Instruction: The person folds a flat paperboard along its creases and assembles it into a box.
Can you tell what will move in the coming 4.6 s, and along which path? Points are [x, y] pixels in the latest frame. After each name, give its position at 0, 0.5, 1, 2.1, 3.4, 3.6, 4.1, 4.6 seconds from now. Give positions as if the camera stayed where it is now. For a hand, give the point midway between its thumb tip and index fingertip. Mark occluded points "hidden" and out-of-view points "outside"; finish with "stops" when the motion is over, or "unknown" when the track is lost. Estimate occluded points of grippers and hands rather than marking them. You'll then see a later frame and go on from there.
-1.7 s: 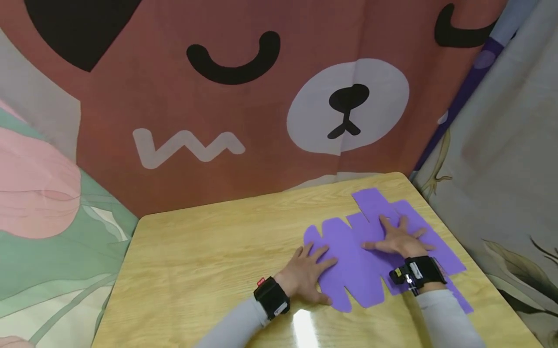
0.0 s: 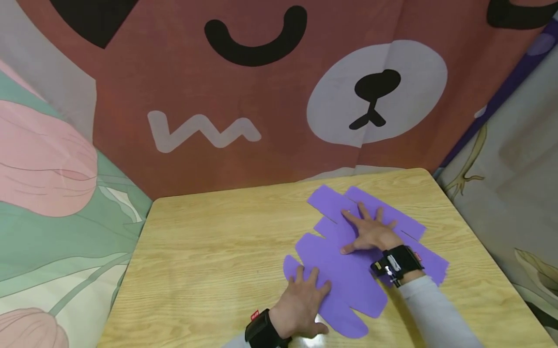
purple paperboard box blank: [355, 261] [347, 260] [339, 262] [320, 264] [310, 265] stops
right hand: [346, 231] [348, 214] [340, 211] [309, 217] [294, 219] [293, 217] [295, 209] [301, 200]

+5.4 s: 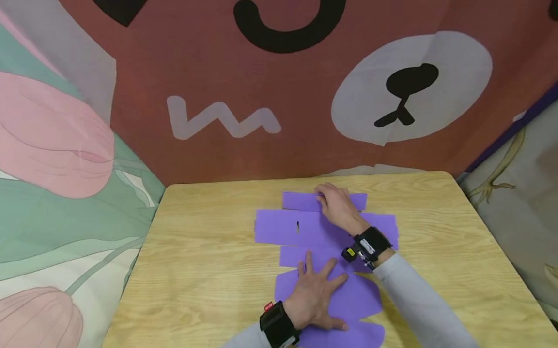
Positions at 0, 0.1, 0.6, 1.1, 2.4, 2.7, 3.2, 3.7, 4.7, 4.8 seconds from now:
purple paperboard box blank: [323, 265] [323, 265] [323, 265] [322, 264] [323, 267] [323, 267] [323, 267] [322, 268] [328, 277] [328, 277]
left hand: [352, 302] [351, 302] [350, 302] [350, 302] [353, 301] [354, 301] [353, 302] [353, 301] [319, 272] [310, 262]
right hand: [319, 197] [318, 196] [319, 201] [320, 211] [322, 241] [322, 247] [322, 249] [321, 249] stops

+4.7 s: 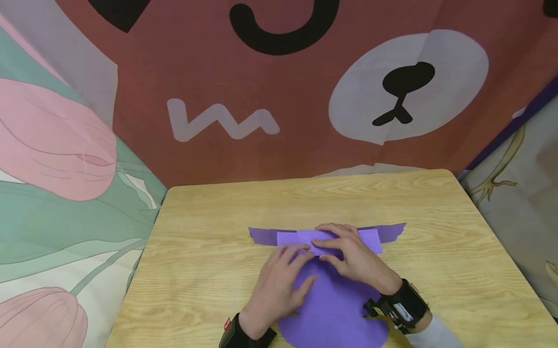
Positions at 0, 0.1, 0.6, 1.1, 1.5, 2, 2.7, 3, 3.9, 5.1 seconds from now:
left hand: [318, 269] [308, 260] [299, 253] [298, 251] [297, 250] [298, 251] [298, 252] [299, 252] [304, 257] [288, 248]
right hand: [319, 251] [319, 252] [319, 252] [319, 252] [319, 251] [318, 253] [318, 253] [318, 253] [303, 248] [298, 241]

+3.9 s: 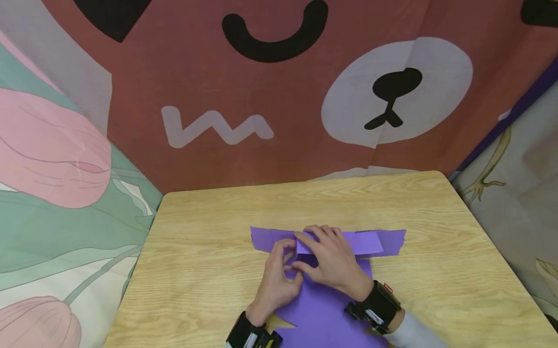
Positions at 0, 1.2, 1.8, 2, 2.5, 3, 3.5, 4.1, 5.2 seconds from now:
left hand: [299, 259] [284, 251] [283, 252] [283, 253] [288, 252] [296, 255] [300, 256] [301, 259] [308, 254]

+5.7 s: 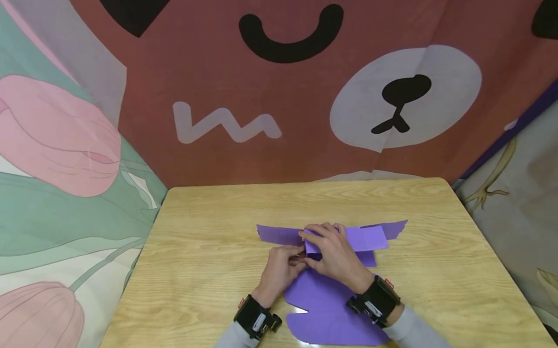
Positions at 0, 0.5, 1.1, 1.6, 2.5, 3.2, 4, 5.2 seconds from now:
purple paperboard box blank: [331, 282] [331, 282] [330, 282] [331, 282] [332, 281] [332, 281] [338, 282] [342, 279]
left hand: [310, 255] [283, 238] [278, 240] [277, 243] [289, 259] [304, 263] [317, 267] [320, 256]
right hand: [304, 248] [305, 246] [306, 246] [307, 246] [307, 245] [307, 245] [312, 247] [316, 244]

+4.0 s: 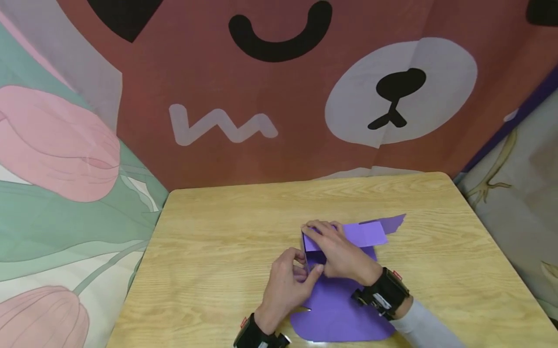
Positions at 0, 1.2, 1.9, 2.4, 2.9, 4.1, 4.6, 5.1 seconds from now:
purple paperboard box blank: [337, 280] [340, 277] [331, 278] [328, 277] [321, 275] stops
left hand: [315, 265] [317, 254] [311, 254] [308, 257] [302, 254] [300, 248] stops

